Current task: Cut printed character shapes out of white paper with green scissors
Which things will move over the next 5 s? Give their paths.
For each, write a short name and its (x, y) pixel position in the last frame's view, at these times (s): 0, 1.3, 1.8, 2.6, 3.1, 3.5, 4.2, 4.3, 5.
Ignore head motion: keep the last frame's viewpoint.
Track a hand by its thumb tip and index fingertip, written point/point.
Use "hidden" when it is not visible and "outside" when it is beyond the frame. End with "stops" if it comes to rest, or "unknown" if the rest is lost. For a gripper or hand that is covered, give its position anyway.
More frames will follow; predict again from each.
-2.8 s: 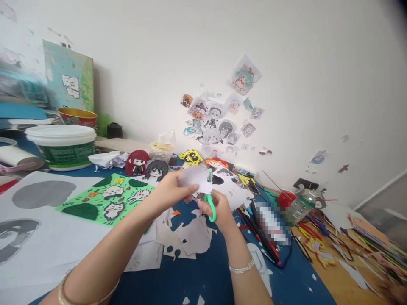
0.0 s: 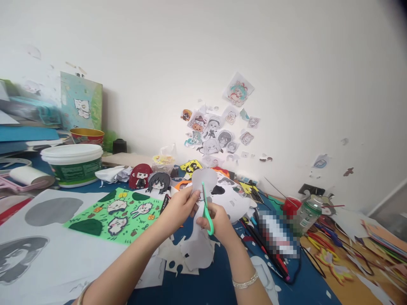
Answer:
green scissors: (207, 210) (210, 208) (210, 207) (215, 201) (226, 198) (211, 205) (211, 207) (213, 206) (214, 206)
rounded white paper cutout: (203, 186) (202, 184) (200, 184) (193, 176) (203, 193) (190, 186) (194, 187) (196, 187) (197, 190)
left hand: (201, 191)/(195, 204) (205, 195)/(192, 206) (206, 194)/(191, 206) (200, 187)/(203, 199) (211, 199)/(209, 199) (198, 188)/(194, 185) (204, 192)/(198, 195) (205, 193)/(200, 198) (207, 195)/(202, 203)
right hand: (196, 221)/(194, 214) (199, 217)/(198, 213) (199, 216)/(199, 213) (204, 208)/(205, 202) (212, 200)/(215, 195) (200, 210)/(200, 205) (200, 209)/(197, 204) (203, 208)/(199, 204) (205, 207)/(200, 199)

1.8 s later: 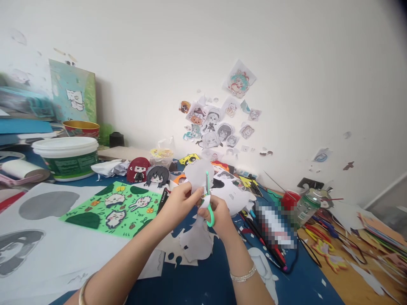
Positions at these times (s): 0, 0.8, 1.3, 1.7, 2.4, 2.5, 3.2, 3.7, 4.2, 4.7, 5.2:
green scissors: (208, 201) (213, 195) (225, 192) (210, 199) (209, 200) (211, 199) stops
rounded white paper cutout: (198, 177) (191, 169) (201, 186) (188, 180) (192, 181) (194, 181) (195, 184) (194, 183) stops
left hand: (204, 188)/(189, 199) (198, 181)/(201, 193) (209, 192)/(207, 192) (196, 181)/(192, 179) (202, 185)/(197, 189) (204, 187)/(198, 192) (205, 188)/(201, 197) (204, 187)/(199, 192) stops
right hand: (197, 210)/(197, 206) (202, 201)/(203, 196) (211, 194)/(214, 188) (198, 203)/(198, 198) (198, 203)/(195, 198) (201, 201)/(197, 198) (203, 201)/(198, 192) (200, 202)/(198, 197) (199, 201)/(199, 202) (198, 201)/(201, 205) (202, 199)/(203, 206)

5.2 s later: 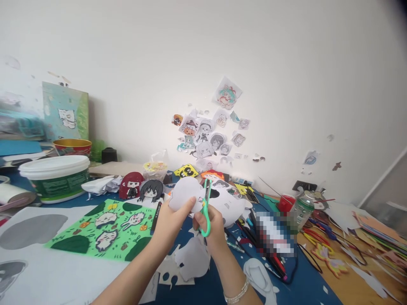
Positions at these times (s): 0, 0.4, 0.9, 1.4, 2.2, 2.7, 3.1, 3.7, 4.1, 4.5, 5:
green scissors: (205, 209) (206, 210) (207, 209) (212, 205) (217, 203) (208, 207) (202, 217) (202, 217) (203, 216) stops
rounded white paper cutout: (187, 193) (188, 194) (189, 195) (187, 192) (196, 202) (186, 187) (190, 189) stops
left hand: (195, 198)/(192, 202) (196, 199)/(194, 202) (197, 199)/(193, 203) (193, 196)/(191, 198) (198, 212)/(198, 193) (192, 195)/(189, 195) (193, 197)/(191, 195) (194, 198)/(192, 194) (195, 198)/(193, 189) stops
right hand: (196, 212)/(198, 219) (196, 212)/(197, 216) (196, 212)/(197, 214) (201, 207)/(201, 209) (205, 206)/(207, 199) (198, 212)/(198, 211) (192, 227)/(188, 220) (192, 228)/(188, 218) (192, 225)/(189, 216) (193, 223)/(191, 218) (191, 223)/(192, 218)

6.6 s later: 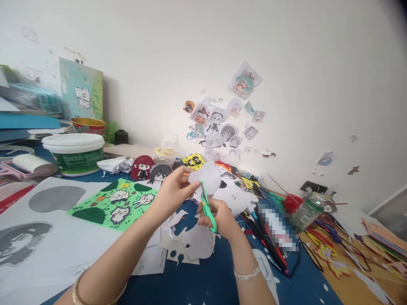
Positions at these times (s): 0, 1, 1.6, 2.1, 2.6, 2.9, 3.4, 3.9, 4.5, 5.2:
green scissors: (207, 208) (207, 208) (225, 193) (222, 194) (218, 196) (220, 193) (223, 193) (226, 193) (216, 199) (216, 198)
left hand: (202, 182)/(196, 177) (201, 178)/(195, 180) (208, 186)/(201, 189) (209, 189)/(205, 187) (206, 188)/(203, 184) (203, 181)/(199, 178) (208, 185)/(203, 183) (207, 183)/(202, 179) (206, 183)/(202, 176) (209, 186)/(204, 178)
right hand: (196, 221)/(199, 215) (195, 221)/(198, 213) (212, 193)/(216, 184) (210, 197)/(213, 185) (208, 201)/(209, 189) (209, 197)/(211, 190) (211, 196)/(214, 185) (214, 194)/(214, 189) (206, 204)/(203, 199) (206, 205)/(203, 198)

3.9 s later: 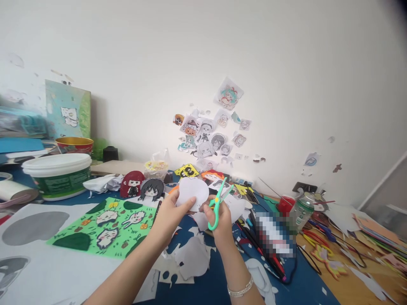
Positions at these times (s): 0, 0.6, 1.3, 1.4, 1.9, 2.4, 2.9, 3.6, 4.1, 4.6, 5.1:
green scissors: (217, 204) (207, 211) (207, 211) (208, 211) (210, 210) (209, 211) (214, 207) (207, 209) (214, 205) (216, 203) (219, 201)
rounded white paper cutout: (193, 192) (191, 193) (193, 195) (193, 195) (194, 197) (195, 199) (190, 195) (191, 195) (191, 196) (196, 204) (199, 199)
left hand: (197, 196)/(193, 191) (196, 196)/(192, 188) (198, 199)/(194, 191) (199, 200)/(195, 191) (203, 203)/(197, 194) (205, 204)/(200, 196) (200, 199)/(194, 192) (197, 200)/(194, 193) (197, 203)/(195, 195) (194, 209)/(193, 205) (210, 216)/(206, 223)
right hand: (205, 206)/(206, 201) (196, 218)/(195, 212) (196, 218)/(195, 211) (197, 217)/(195, 210) (200, 214)/(196, 204) (201, 213)/(196, 203) (203, 208)/(202, 205) (194, 215)/(195, 210) (202, 208)/(205, 207) (204, 206)/(208, 199) (206, 202)/(210, 196)

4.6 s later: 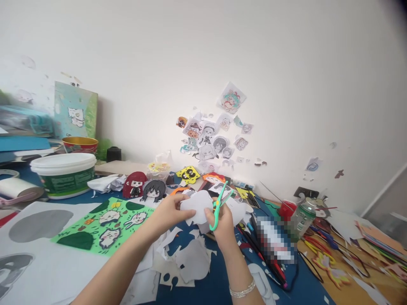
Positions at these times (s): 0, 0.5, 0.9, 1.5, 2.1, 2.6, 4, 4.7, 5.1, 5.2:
green scissors: (218, 206) (221, 204) (217, 206) (205, 217) (206, 216) (206, 215) (200, 221) (209, 212) stops
rounded white paper cutout: (198, 206) (201, 201) (203, 197) (193, 191) (195, 195) stops
left hand: (196, 211)/(195, 207) (212, 219)/(208, 226) (205, 207)/(197, 225) (194, 199)/(186, 209) (194, 203)/(186, 214) (193, 204)/(186, 215) (194, 196)/(188, 201) (198, 205)/(191, 211) (200, 207)/(193, 214) (201, 208)/(194, 216)
right hand: (206, 208)/(210, 201) (208, 205)/(212, 198) (205, 207)/(206, 201) (193, 222)/(194, 220) (194, 222)/(195, 217) (195, 222)/(196, 217) (187, 234)/(192, 228) (198, 219)/(199, 216) stops

